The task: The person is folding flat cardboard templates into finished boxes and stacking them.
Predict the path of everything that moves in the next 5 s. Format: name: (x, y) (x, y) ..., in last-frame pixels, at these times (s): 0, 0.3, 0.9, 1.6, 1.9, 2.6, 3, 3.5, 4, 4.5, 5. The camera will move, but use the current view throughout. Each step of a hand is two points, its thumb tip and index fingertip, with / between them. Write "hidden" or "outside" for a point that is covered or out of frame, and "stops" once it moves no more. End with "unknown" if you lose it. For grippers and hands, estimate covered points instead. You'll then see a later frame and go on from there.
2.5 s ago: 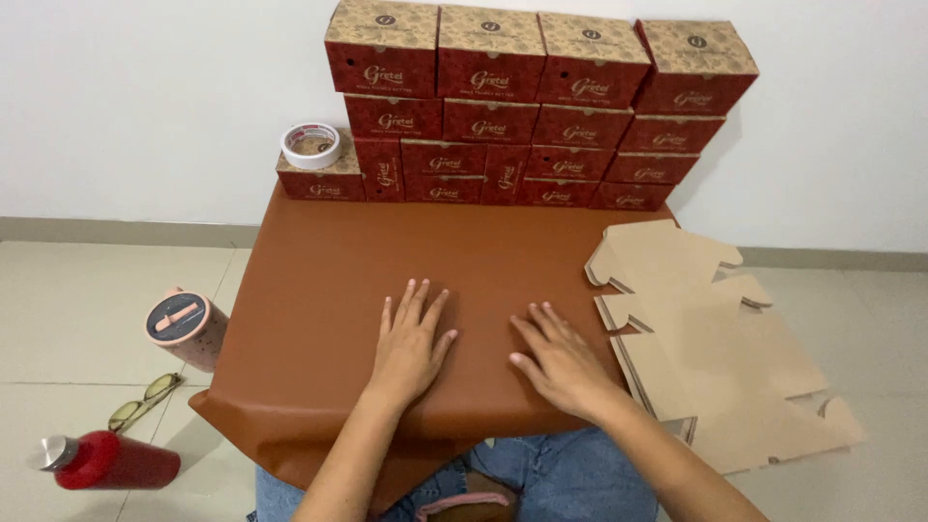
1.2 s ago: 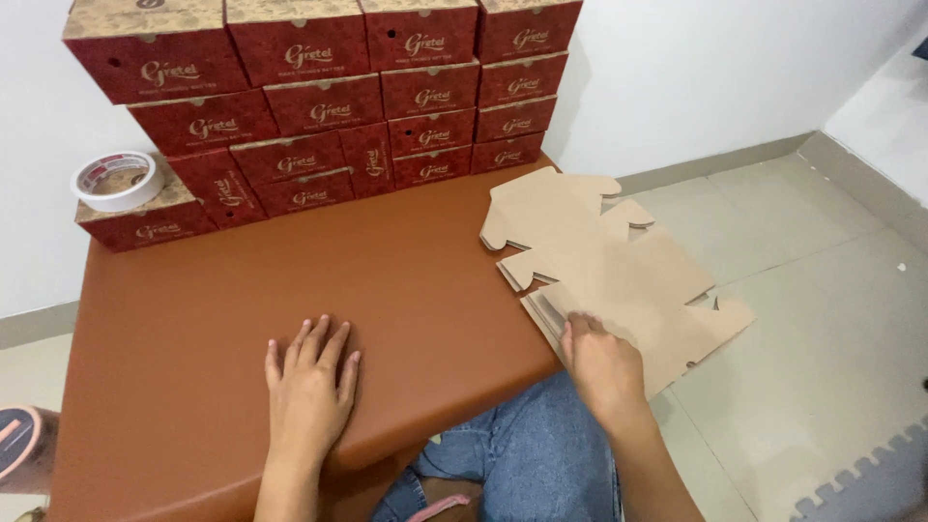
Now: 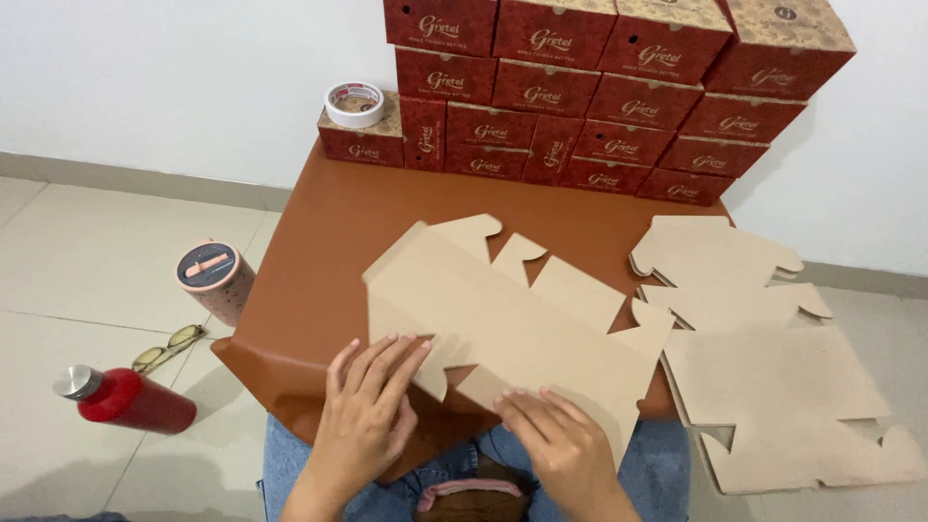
cardboard box template with red printed side: (510, 328) (465, 319) (447, 297) (434, 290) (433, 290) (440, 297) (468, 308) (486, 309) (452, 295) (449, 301) (451, 305)
left hand: (400, 400)/(423, 340) (384, 380)/(396, 339) (490, 348)/(479, 290) (487, 371)/(513, 305) (490, 368)/(509, 323) (489, 368)/(511, 333) (533, 380)/(546, 331) (459, 351)/(474, 313) (432, 333)/(436, 277) (460, 326)/(444, 286) (459, 326)/(450, 288)
right hand: (510, 424)/(503, 402) (480, 420)/(469, 401) (591, 367)/(631, 341) (538, 337)/(520, 341) (515, 337)/(528, 296) (517, 289)/(539, 259) (572, 353)/(586, 319) (583, 358)/(624, 317) (495, 377)/(470, 334) (485, 342)/(496, 302) (466, 256)/(486, 224)

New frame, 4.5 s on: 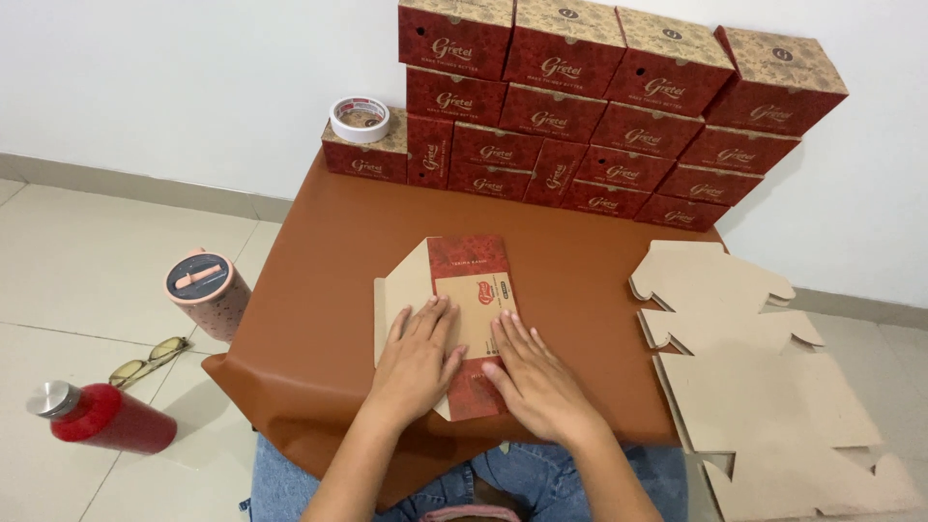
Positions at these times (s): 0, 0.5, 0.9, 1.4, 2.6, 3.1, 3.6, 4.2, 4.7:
cardboard box template with red printed side: (457, 322) (457, 325) (454, 321) (485, 345) (495, 376) (491, 340) (491, 344) (487, 342) (493, 349)
left hand: (463, 347)/(448, 306) (462, 347)/(453, 308) (460, 340)/(446, 298) (408, 331)/(349, 321) (384, 388)/(423, 370) (422, 336)/(411, 323) (427, 336)/(429, 312) (442, 328)/(426, 289) (446, 330)/(461, 297)
right hand: (489, 363)/(499, 323) (468, 276)/(488, 244) (490, 433)/(517, 368) (505, 390)/(499, 371) (579, 407)/(546, 401) (547, 337)/(560, 308) (418, 357)/(440, 318) (538, 345)/(543, 301) (541, 347)/(526, 306)

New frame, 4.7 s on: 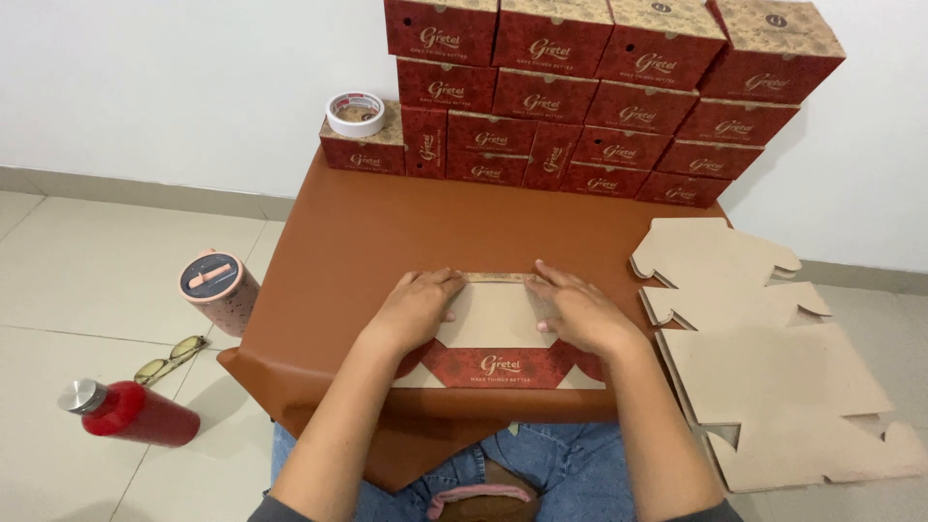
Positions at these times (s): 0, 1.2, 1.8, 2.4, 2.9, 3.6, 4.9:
cardboard box template with red printed side: (497, 334) (493, 332) (489, 333) (496, 332) (493, 328) (495, 331) (445, 287)
left hand: (449, 317)/(463, 283) (444, 323)/(465, 293) (470, 320)/(464, 281) (475, 317)/(451, 268) (454, 329)/(438, 270) (486, 304)/(458, 252) (312, 269)/(306, 259)
right hand: (546, 329)/(529, 289) (564, 315)/(576, 296) (500, 316)/(518, 287) (513, 381)/(526, 335) (507, 378)/(523, 327) (514, 376)/(524, 332) (582, 331)/(550, 333)

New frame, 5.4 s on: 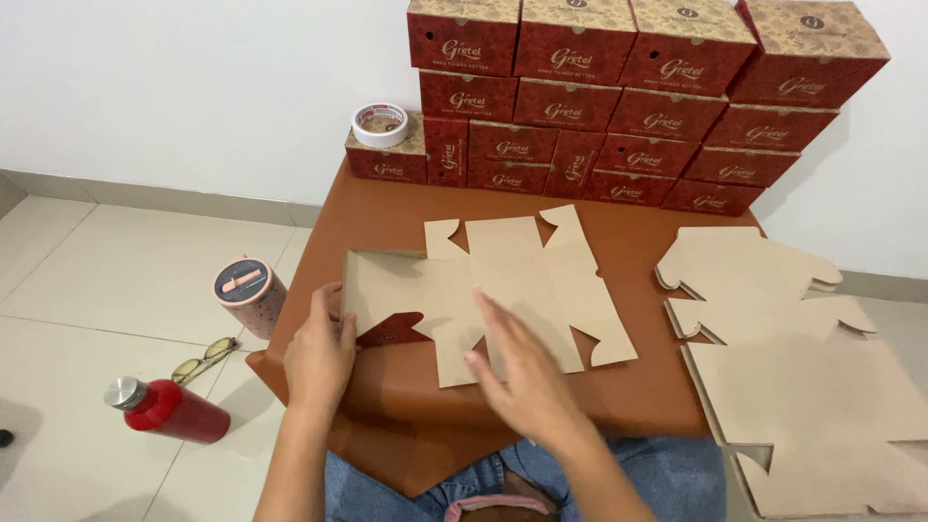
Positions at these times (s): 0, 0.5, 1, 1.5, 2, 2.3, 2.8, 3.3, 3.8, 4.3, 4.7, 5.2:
cardboard box template with red printed side: (476, 294) (483, 301) (493, 297) (522, 293) (524, 286) (528, 292) (531, 291) (530, 292) (531, 293) (522, 287) (476, 290) (468, 313)
left hand: (346, 321)/(335, 290) (373, 290)/(349, 250) (371, 232)/(383, 237) (460, 213)/(467, 232) (460, 328)/(445, 288) (460, 326)/(446, 281) (465, 333)/(447, 265) (449, 276)/(441, 264) (485, 371)/(460, 313) (475, 377)/(442, 298) (380, 343)/(357, 311) (478, 372)/(484, 329)
right hand: (473, 353)/(480, 293) (431, 391)/(424, 388) (457, 393)/(436, 347) (466, 385)/(466, 350) (485, 380)/(511, 340) (487, 382)/(508, 341) (491, 380)/(509, 340) (490, 377)/(508, 339) (493, 377)/(510, 340) (456, 399)/(462, 333) (605, 386)/(588, 345) (598, 356)/(613, 307)

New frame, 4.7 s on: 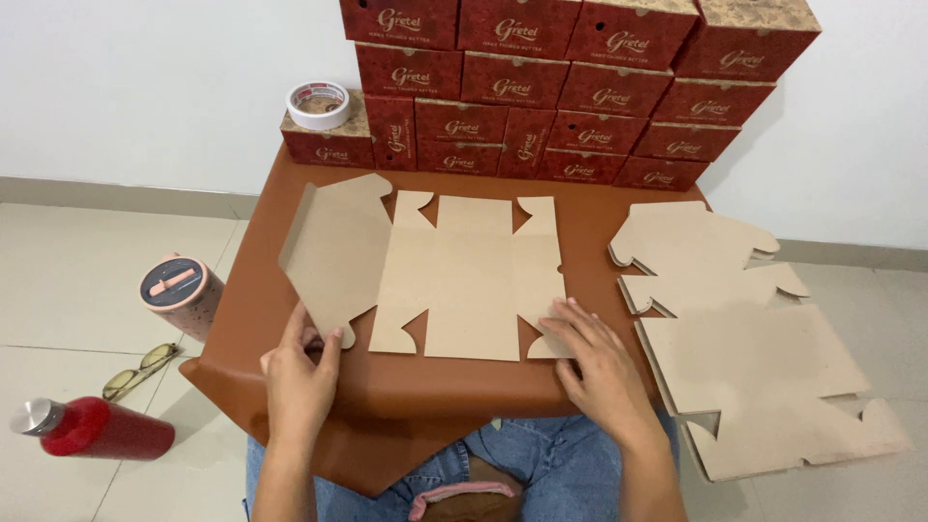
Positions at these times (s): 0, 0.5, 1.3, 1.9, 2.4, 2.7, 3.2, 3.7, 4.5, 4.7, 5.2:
cardboard box template with red printed side: (432, 276) (425, 299) (429, 294) (419, 299) (424, 295) (424, 297) (425, 300) (422, 295) (423, 294) (422, 295) (455, 296)
left hand: (332, 336)/(306, 304) (437, 360)/(442, 315) (433, 331)/(449, 304) (433, 339)/(431, 292) (431, 328)/(443, 308) (414, 336)/(443, 307) (403, 338)/(418, 302) (382, 330)/(390, 322) (380, 323)/(389, 306) (387, 322)/(372, 269) (370, 321)/(380, 317)
right hand: (565, 364)/(547, 324) (558, 335)/(570, 286) (499, 407)/(503, 347) (510, 330)/(516, 291) (491, 380)/(494, 333) (414, 381)/(432, 332) (500, 373)/(498, 333) (480, 370)/(498, 322) (391, 391)/(380, 339) (532, 346)/(560, 298) (558, 417)/(563, 408)

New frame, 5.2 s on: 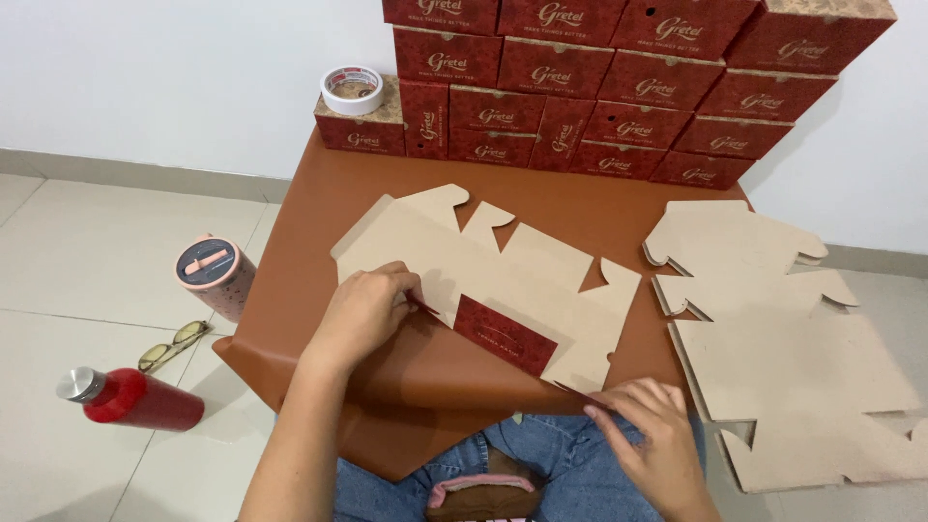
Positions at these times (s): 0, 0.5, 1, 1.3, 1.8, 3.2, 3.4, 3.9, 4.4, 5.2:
cardboard box template with red printed side: (486, 287) (534, 286) (514, 278) (494, 278) (484, 280) (470, 283) (472, 283) (472, 283) (471, 283) (485, 286)
left hand: (399, 308)/(409, 305) (415, 255)/(443, 252) (557, 443)/(555, 368) (515, 409)/(508, 351) (499, 410)/(503, 332) (533, 387)/(503, 327) (536, 389)/(504, 317) (540, 393)/(510, 316) (539, 390)/(511, 313) (399, 379)/(448, 332)
right hand: (587, 417)/(593, 408) (487, 466)/(487, 435) (604, 382)/(643, 341) (525, 416)/(547, 359) (501, 418)/(520, 350) (502, 306)/(508, 278) (567, 252)/(587, 244) (497, 289)/(507, 255) (507, 285)/(513, 256) (636, 347)/(638, 293)

